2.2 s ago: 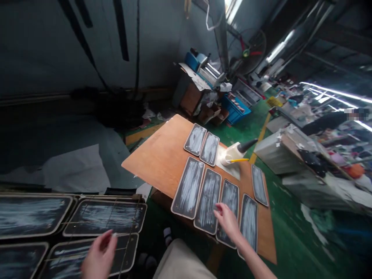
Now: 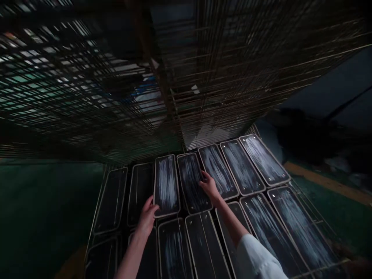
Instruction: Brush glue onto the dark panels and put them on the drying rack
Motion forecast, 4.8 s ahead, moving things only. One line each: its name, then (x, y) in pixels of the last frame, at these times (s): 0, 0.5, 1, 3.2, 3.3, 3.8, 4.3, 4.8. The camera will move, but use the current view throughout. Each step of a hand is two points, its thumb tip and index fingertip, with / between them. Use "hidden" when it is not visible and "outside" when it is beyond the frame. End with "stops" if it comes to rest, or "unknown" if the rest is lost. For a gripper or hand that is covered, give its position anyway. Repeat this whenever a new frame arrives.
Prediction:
glue-coated dark panel: hidden hidden hidden outside (61, 278) (97, 204) (105, 202) (101, 203)
glue-coated dark panel: hidden hidden hidden hidden outside (134, 193) stops
right hand: (200, 182)/(201, 171) (199, 180)/(201, 169) (208, 209)/(206, 191) unknown

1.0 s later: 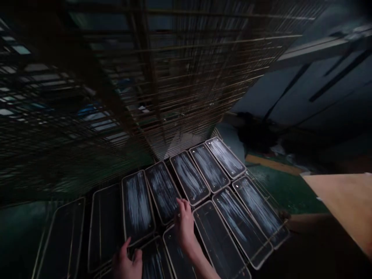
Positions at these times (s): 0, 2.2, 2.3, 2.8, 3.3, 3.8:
glue-coated dark panel: hidden outside outside (28, 262) (43, 254) (35, 258)
glue-coated dark panel: hidden hidden outside (92, 226) stops

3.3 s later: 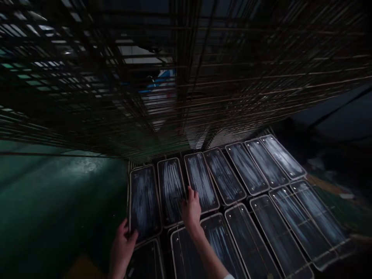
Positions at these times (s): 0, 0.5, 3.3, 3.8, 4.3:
left hand: (136, 227)/(130, 220) (192, 226)/(194, 212) outside outside outside
right hand: (190, 201)/(190, 187) (212, 192)/(214, 181) unknown

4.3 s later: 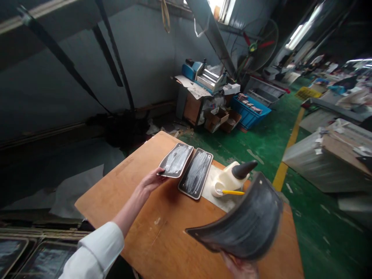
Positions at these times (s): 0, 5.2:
glue-coated dark panel: (196, 173) outside
glue-coated dark panel: (244, 225) outside
right hand: (215, 244)/(214, 238) outside

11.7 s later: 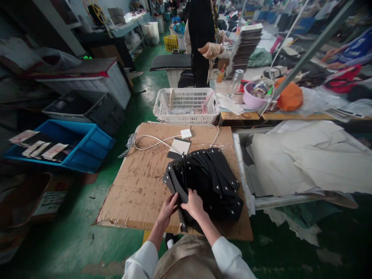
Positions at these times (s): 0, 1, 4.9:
stack of dark panels: (177, 186) (172, 208) hidden
left hand: (176, 194)/(179, 193) (168, 201)/(162, 198) unknown
right hand: (183, 205)/(187, 192) (200, 194)/(200, 184) unknown

